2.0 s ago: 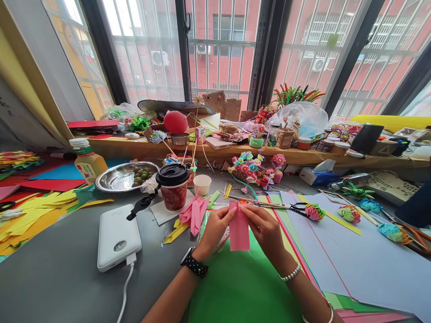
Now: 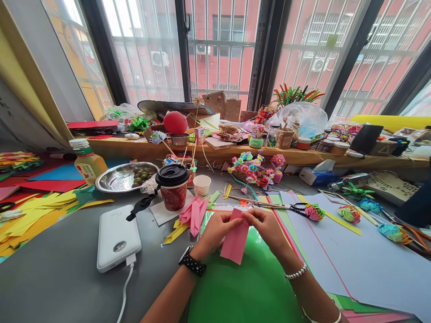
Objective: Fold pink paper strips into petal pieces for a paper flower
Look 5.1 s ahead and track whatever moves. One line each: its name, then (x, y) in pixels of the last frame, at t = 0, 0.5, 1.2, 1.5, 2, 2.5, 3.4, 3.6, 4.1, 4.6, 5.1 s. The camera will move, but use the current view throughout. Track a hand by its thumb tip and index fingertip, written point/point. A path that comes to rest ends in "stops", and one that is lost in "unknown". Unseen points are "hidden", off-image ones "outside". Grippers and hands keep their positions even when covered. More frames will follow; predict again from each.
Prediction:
pink paper strip: (236, 238) (234, 236) (234, 241) (230, 244) (239, 196) (227, 197) (239, 199) stops
left hand: (245, 219)/(245, 226) (243, 217)/(239, 229) (244, 221)/(243, 229) (244, 228)/(240, 237) (239, 214)/(236, 208) (233, 206)/(235, 210) (240, 216)/(234, 203) (241, 219)/(237, 205) (244, 222)/(240, 212) (245, 224)/(243, 216) (246, 224)/(245, 214)
right hand: (245, 213)/(243, 221) (243, 215)/(248, 227) (245, 215)/(244, 222) (244, 219)/(245, 226) (252, 206)/(253, 209) (246, 216)/(245, 200) (243, 216)/(241, 218) (243, 216)/(242, 219) (243, 217)/(240, 217) (244, 215)/(244, 220) (243, 216)/(244, 220)

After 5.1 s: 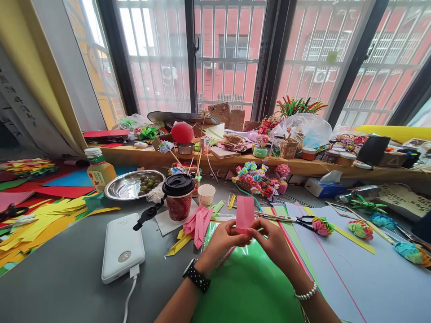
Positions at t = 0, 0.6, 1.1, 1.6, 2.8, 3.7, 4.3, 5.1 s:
pink paper strip: (245, 214) (245, 214) (242, 214) (239, 212) (244, 218) (249, 227) (246, 225) (246, 237)
left hand: (252, 238)/(251, 227) (250, 237)/(246, 223) (251, 238)/(246, 221) (250, 235)/(244, 216) (245, 245)/(243, 223) (249, 258)/(253, 234) (247, 254)/(248, 232) (249, 232)/(251, 225)
right hand: (249, 229)/(251, 233) (248, 229)/(250, 234) (250, 227)/(249, 232) (248, 226)/(250, 223) (244, 232)/(242, 241) (243, 236)/(244, 254) (243, 237)/(247, 251) (251, 225)/(248, 222)

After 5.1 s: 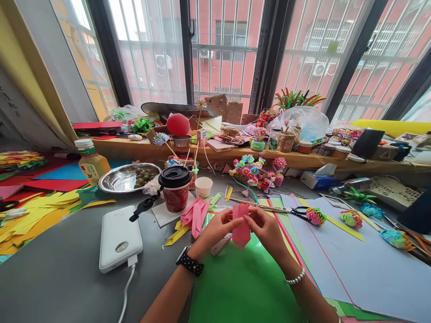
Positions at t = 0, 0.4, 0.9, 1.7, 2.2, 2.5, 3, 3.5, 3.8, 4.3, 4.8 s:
pink paper strip: (241, 226) (244, 231) (240, 228) (240, 232) (240, 235) (239, 235) (237, 235) (238, 241) (238, 240) (236, 242) (240, 202)
left hand: (244, 222)/(247, 215) (244, 220)/(247, 218) (240, 213)/(244, 211) (244, 219)/(247, 218) (247, 222)/(249, 222) (246, 221)/(248, 224) (245, 220)/(247, 226) (248, 228)/(246, 233) (247, 225)/(247, 230) (247, 230)/(243, 238) (241, 215)/(241, 214)
right hand: (246, 216)/(243, 212) (248, 216)/(243, 208) (247, 222)/(237, 208) (249, 214)/(244, 216) (247, 216)/(245, 220) (247, 215)/(246, 221) (246, 216)/(247, 227) (247, 216)/(249, 228) (248, 216)/(252, 229) (243, 222)/(247, 227) (247, 213)/(249, 217)

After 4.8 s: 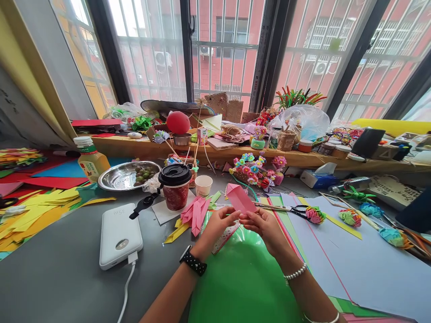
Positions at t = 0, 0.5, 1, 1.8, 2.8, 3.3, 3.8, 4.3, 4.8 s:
pink paper strip: (240, 200) (233, 203) (240, 205) (238, 205) (236, 206) (234, 210) (234, 211) (230, 206) (229, 206)
left hand: (241, 213)/(241, 212) (237, 210)/(237, 207) (240, 215)/(234, 201) (246, 223)/(237, 206) (247, 223)/(236, 208) (246, 225)/(237, 211) (246, 224)/(237, 211) (243, 215)/(237, 219) (240, 215)/(235, 220)
right hand: (247, 211)/(249, 215) (248, 215)/(244, 207) (244, 221)/(240, 221) (244, 217)/(243, 216) (245, 215)/(242, 221) (242, 217)/(244, 226) (245, 214)/(246, 223) (242, 219)/(241, 226) (241, 218)/(240, 223)

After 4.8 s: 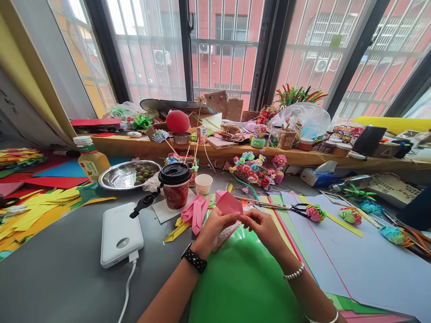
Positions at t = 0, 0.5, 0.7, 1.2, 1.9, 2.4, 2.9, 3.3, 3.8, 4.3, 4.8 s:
pink paper strip: (230, 205) (230, 213) (232, 219) (237, 219) (238, 217) (237, 218) (239, 219) (238, 220) (237, 221) (237, 221) (240, 218)
left hand: (240, 214)/(235, 219) (227, 203)/(227, 202) (226, 212)/(227, 209) (231, 215)/(233, 212) (232, 212)/(234, 210) (234, 208)/(235, 216) (237, 215)/(240, 213) (238, 215)/(239, 215) (237, 214)/(238, 215) (237, 213)/(238, 216) (233, 210)/(236, 211)
right hand: (241, 216)/(240, 222) (245, 220)/(246, 227) (247, 220)/(248, 228) (249, 215)/(246, 217) (249, 214)/(245, 211) (250, 217)/(244, 212) (246, 215)/(241, 215) (244, 215)/(240, 216) (243, 216)/(240, 216) (245, 216)/(241, 216) (247, 213)/(244, 215)

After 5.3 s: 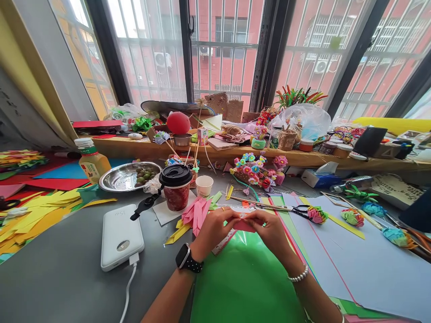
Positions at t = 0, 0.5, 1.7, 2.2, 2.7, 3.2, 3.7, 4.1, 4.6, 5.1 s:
pink paper strip: (244, 225) (241, 223) (235, 211) (239, 215) (241, 216) (240, 216) (239, 219) (240, 220) (242, 215) (242, 217)
left hand: (239, 220)/(242, 221) (233, 214)/(237, 218) (234, 207)/(235, 210) (235, 210)/(233, 210) (239, 214)/(237, 211) (238, 211)/(239, 214) (238, 212)/(240, 216) (237, 211)/(240, 217) (236, 214)/(239, 210) (236, 215)/(239, 211)
right hand: (246, 220)/(242, 221) (248, 217)/(247, 219) (249, 216)/(246, 212) (248, 218)/(246, 220) (248, 217)/(245, 215) (250, 216)/(245, 210) (246, 219)/(241, 214) (247, 216)/(241, 214) (251, 213)/(247, 207) (252, 212)/(247, 213)

